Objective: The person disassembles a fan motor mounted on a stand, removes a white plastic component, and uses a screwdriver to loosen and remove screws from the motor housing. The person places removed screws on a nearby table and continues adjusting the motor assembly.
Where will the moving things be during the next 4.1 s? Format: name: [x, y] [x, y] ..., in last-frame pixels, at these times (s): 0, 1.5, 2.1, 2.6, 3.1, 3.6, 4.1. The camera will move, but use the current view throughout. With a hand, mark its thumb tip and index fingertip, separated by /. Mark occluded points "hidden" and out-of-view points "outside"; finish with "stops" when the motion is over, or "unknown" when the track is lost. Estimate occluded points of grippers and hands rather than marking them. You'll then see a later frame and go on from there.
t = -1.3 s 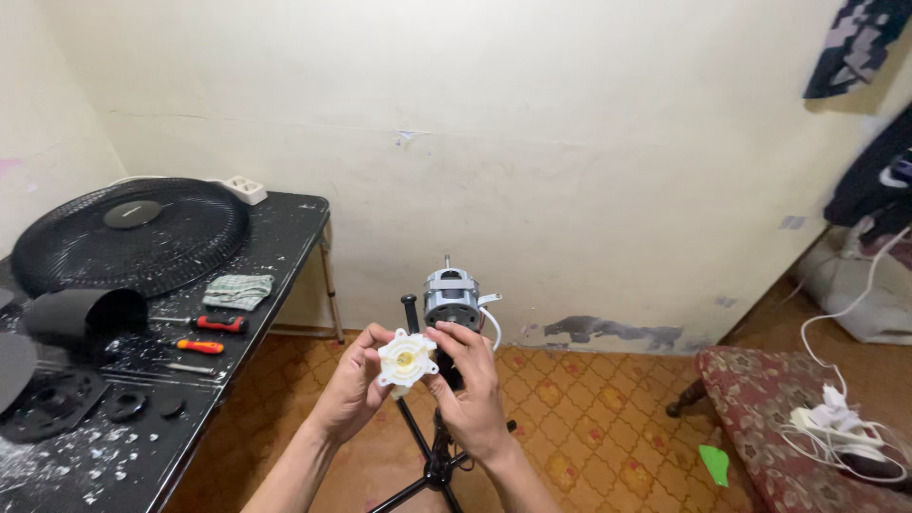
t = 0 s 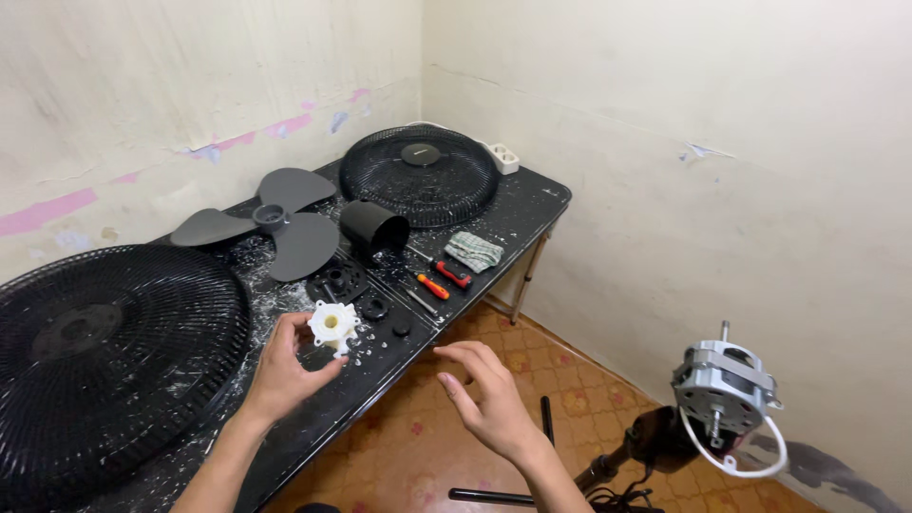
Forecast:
white plastic gearbox housing: [332, 326] [286, 295] [289, 299] [285, 303] [297, 306] [315, 316] hidden
silver fan motor: [722, 388] [722, 388] [722, 388] [722, 388] [722, 388] [722, 388] [713, 367]
left hand: [343, 361]/[316, 321] [301, 327]/[266, 293] [307, 329]/[270, 296] [305, 332]/[256, 297] [318, 308]/[292, 281] [592, 388]/[594, 340] [700, 382]/[686, 325]
right hand: [442, 379]/[440, 350] [322, 321]/[312, 281] [332, 320]/[323, 281] [374, 320]/[364, 273] [502, 370]/[491, 343] [745, 448]/[746, 426] [713, 402]/[742, 353]

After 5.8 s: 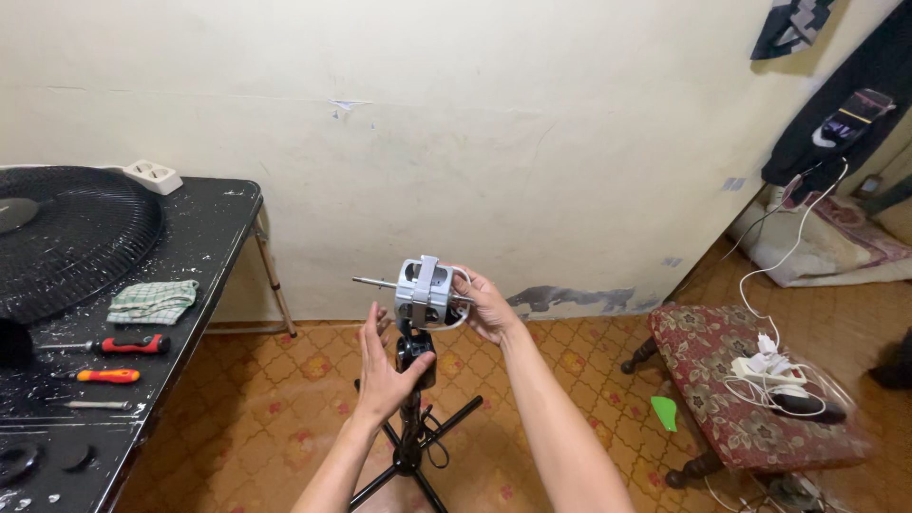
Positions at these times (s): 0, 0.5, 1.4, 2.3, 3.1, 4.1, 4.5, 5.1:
silver fan motor: [426, 291] [406, 299] [412, 301] [414, 287] [421, 290] [427, 301] [414, 314] [404, 308]
left hand: [434, 358]/[373, 301] [383, 311]/[385, 277] [406, 307]/[395, 274] [417, 296]/[402, 286] [415, 301]/[410, 275] [403, 327]/[395, 291] [197, 400]/[193, 350] [78, 382]/[79, 364]
right hand: [457, 279]/[442, 271] [427, 322]/[435, 295] [461, 313]/[441, 312] [426, 336]/[415, 330] [417, 337]/[427, 335] [443, 314]/[445, 276] [435, 332]/[434, 286] [427, 331]/[427, 282]

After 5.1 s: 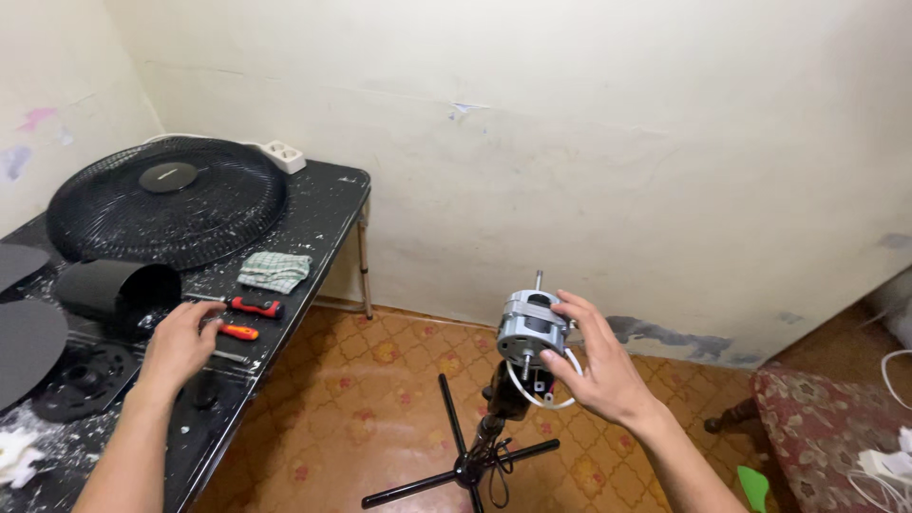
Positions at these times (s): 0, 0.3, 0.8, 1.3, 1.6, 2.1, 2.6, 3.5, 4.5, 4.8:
red and orange screwdriver: [238, 331] [238, 331] [256, 326] [258, 292] [350, 312] [375, 328] [284, 328] [274, 330] stops
left hand: [217, 322]/[220, 306] [210, 334]/[224, 317] [236, 338]/[259, 316] [260, 303]/[252, 276] [345, 312]/[325, 302] [374, 316]/[361, 301] [269, 331]/[285, 305] [256, 343]/[268, 315] [253, 339]/[275, 319] [253, 338]/[274, 323]
right hand: [546, 355]/[555, 304] [542, 343]/[547, 298] [544, 332]/[545, 299] [547, 335]/[543, 299] [540, 330]/[539, 296] [536, 328]/[537, 295] [539, 333]/[540, 300] [538, 335]/[538, 300] [534, 341]/[537, 301] [535, 341]/[537, 301]

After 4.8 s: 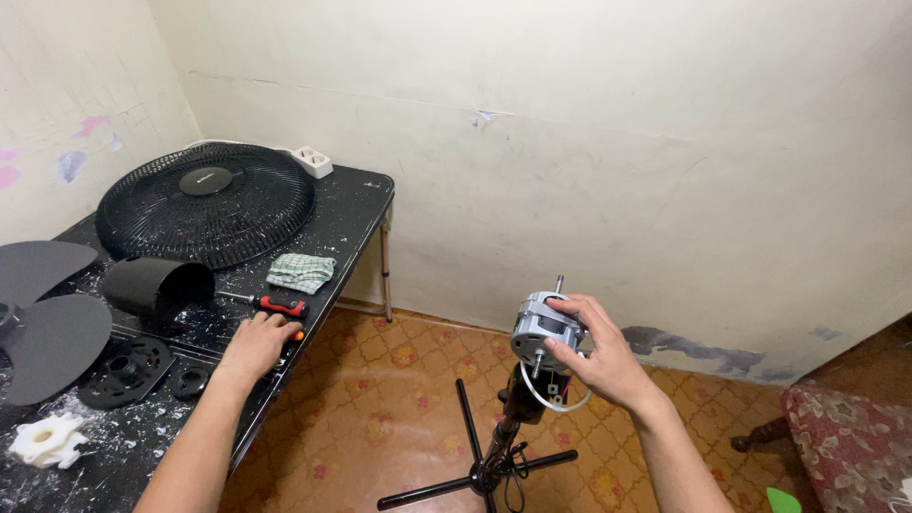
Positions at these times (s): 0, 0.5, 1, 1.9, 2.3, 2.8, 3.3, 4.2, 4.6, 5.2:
red and orange screwdriver: [296, 335] [296, 334] [302, 337] [299, 338] [299, 338] [299, 339] [295, 335] [236, 320] [239, 308] [386, 284]
left hand: [277, 338]/[297, 324] [278, 337]/[296, 323] [289, 336]/[298, 326] [290, 337]/[293, 334] [291, 335]/[296, 330] [291, 335]/[296, 332] [292, 336]/[295, 329] [243, 314]/[225, 323] [253, 303]/[236, 311] [385, 296]/[389, 280]

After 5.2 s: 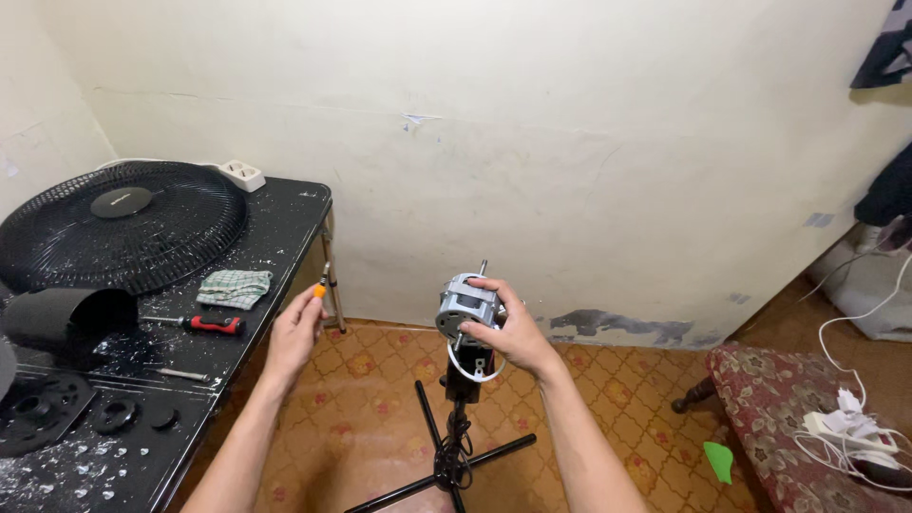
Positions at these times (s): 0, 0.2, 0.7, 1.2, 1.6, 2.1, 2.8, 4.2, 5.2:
silver fan motor: [469, 309] [470, 307] [477, 313] [478, 313] [476, 315] [474, 313] [486, 304] [490, 305] [497, 309]
red and orange screwdriver: [319, 291] [371, 313] hidden hidden hidden [423, 318] [462, 366] [522, 344] [537, 334]
left hand: [318, 303]/[322, 287] [377, 317]/[381, 294] [432, 324]/[442, 296] [434, 321]/[444, 296] [431, 316]/[439, 304] [441, 320]/[442, 305] [461, 327]/[453, 295] [497, 339]/[466, 303] [515, 349]/[478, 314]
right hand: [464, 328]/[470, 284] [459, 326]/[477, 284] [467, 329]/[492, 288] [469, 331]/[493, 289] [465, 337]/[486, 294] [466, 338]/[484, 292] [504, 332]/[487, 283] [541, 343]/[530, 362] [535, 341]/[543, 334]

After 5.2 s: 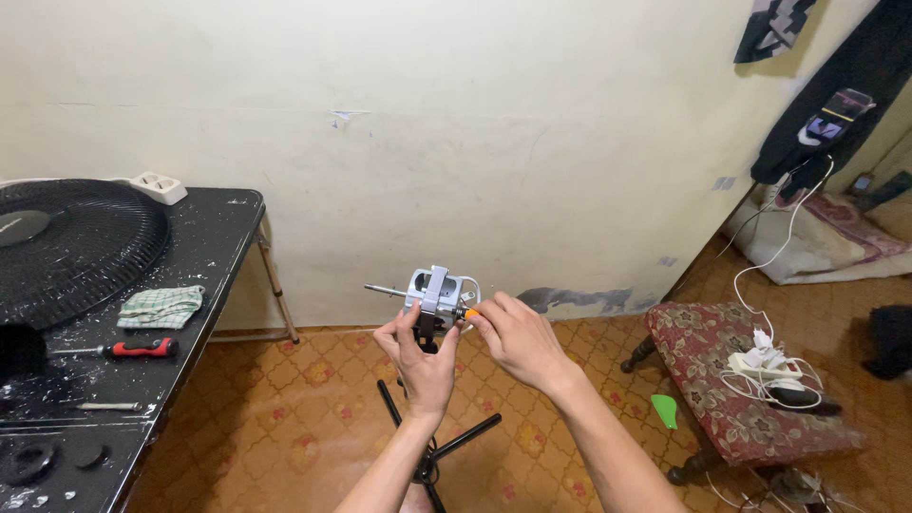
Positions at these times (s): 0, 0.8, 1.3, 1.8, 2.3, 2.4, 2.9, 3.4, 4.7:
red and orange screwdriver: [473, 313] [475, 319] [492, 324] [492, 320] [477, 319] [476, 320] [472, 319] hidden hidden
left hand: [456, 331]/[414, 302] [452, 332]/[411, 301] [456, 330]/[414, 300] [456, 328]/[414, 299] [454, 328]/[414, 297] [454, 329]/[414, 297] [456, 330]/[414, 298] [453, 328]/[414, 297] [421, 302]/[421, 292]
right hand: [472, 320]/[479, 313] [476, 323]/[481, 320] [534, 306]/[509, 307] [501, 320]/[493, 307] [478, 329]/[482, 316] [477, 329]/[487, 317] [465, 328]/[476, 310] [459, 329]/[459, 307] [440, 313]/[440, 299]

